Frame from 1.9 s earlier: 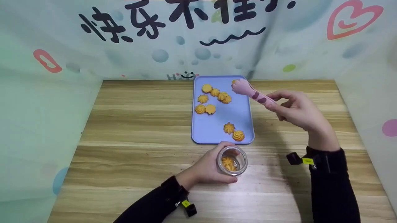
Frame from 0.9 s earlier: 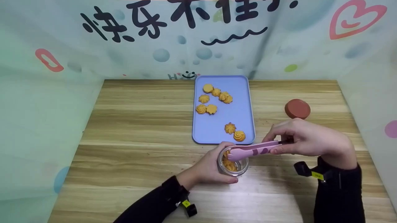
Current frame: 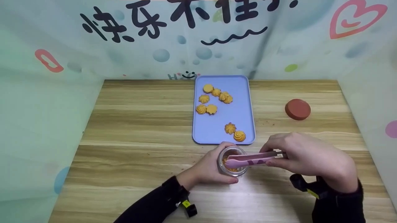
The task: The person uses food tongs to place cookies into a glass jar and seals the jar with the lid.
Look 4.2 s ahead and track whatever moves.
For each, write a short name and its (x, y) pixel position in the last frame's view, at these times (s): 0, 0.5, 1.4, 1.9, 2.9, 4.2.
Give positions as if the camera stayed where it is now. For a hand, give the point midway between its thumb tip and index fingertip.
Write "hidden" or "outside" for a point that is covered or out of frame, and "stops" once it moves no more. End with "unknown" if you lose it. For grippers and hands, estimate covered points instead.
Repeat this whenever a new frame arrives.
pink food tongs: (253, 159) (255, 159) (255, 140) (261, 130) (256, 129) (257, 120)
round swirl cookie: (239, 136) (239, 136) (239, 136) (239, 136) (240, 128) (241, 118)
right hand: (262, 157) (263, 157) (263, 140) (267, 129) (263, 128) (268, 119)

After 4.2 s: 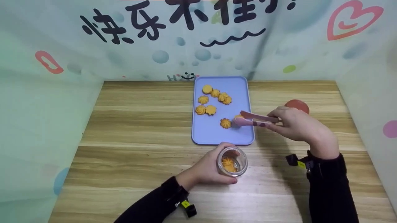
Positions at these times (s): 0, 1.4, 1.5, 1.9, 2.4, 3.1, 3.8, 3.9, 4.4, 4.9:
pink food tongs: (256, 120) (258, 153) (257, 154) (254, 157) (253, 159) (252, 146) (237, 119) (239, 122) stops
round swirl cookie: (239, 119) (232, 155) (231, 156) (230, 159) stops
right hand: (267, 119) (269, 152) (268, 153) (263, 156) (261, 157) (261, 143) (245, 120) stops

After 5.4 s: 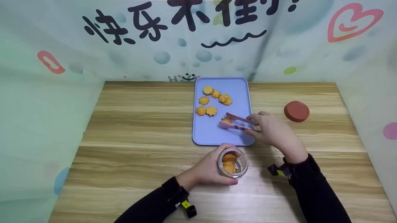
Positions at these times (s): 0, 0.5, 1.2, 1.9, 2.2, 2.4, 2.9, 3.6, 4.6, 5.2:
pink food tongs: (239, 123) (238, 123) (241, 119) (253, 126) (252, 125) (256, 129) (259, 154) (253, 157) (255, 128) (244, 105)
flower-shaped cookie: (226, 122) (225, 121) (224, 116) (231, 127) (231, 127) (231, 130) (230, 158) (230, 160) stops
right hand: (246, 121) (245, 121) (249, 118) (260, 124) (262, 124) (266, 127) (271, 150) (263, 154) (264, 127) (250, 106)

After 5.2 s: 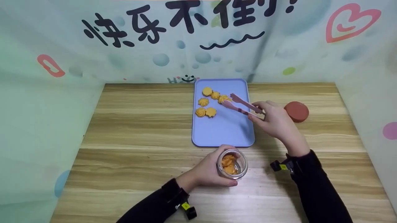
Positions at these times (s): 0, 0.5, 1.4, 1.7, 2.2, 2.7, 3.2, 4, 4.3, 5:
pink food tongs: (243, 107) (238, 104) (238, 104) (240, 105) (241, 104) (243, 103) (249, 101) (255, 155) (252, 157) (250, 158)
round swirl cookie: (223, 99) (223, 99) (225, 99) (226, 100) (227, 99) (229, 98) (230, 95) (230, 159) stops
right hand: (249, 107) (245, 104) (244, 106) (247, 106) (248, 106) (250, 104) (257, 105) (264, 153) (262, 156) (257, 156)

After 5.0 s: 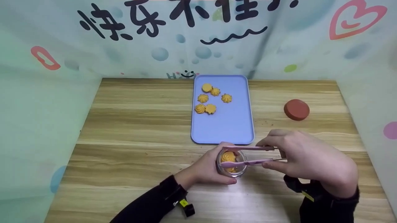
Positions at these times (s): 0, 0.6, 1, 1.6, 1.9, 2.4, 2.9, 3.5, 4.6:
pink food tongs: (251, 156) (251, 141) (248, 114) (240, 98) (238, 99) (237, 102) (238, 103) (238, 103) (254, 98)
flower-shaped cookie: (227, 98) (227, 98) (227, 98) (227, 98) (227, 98) (227, 98) (228, 99) (228, 99) (237, 92)
right hand: (259, 154) (259, 139) (256, 114) (247, 101) (246, 101) (244, 103) (245, 105) (246, 105) (261, 102)

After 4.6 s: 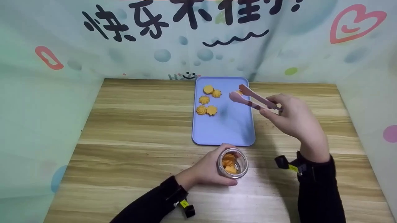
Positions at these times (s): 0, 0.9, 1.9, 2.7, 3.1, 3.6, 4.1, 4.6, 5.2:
pink food tongs: (256, 100) (270, 142) (255, 159) (255, 147) (247, 130) (230, 104) (226, 109) (225, 111) (224, 115)
flower-shaped cookie: (239, 94) (240, 142) (231, 161) (229, 164) stops
right hand: (262, 104) (278, 141) (261, 158) (264, 147) (255, 129) (237, 106) (231, 111) (231, 113) (229, 116)

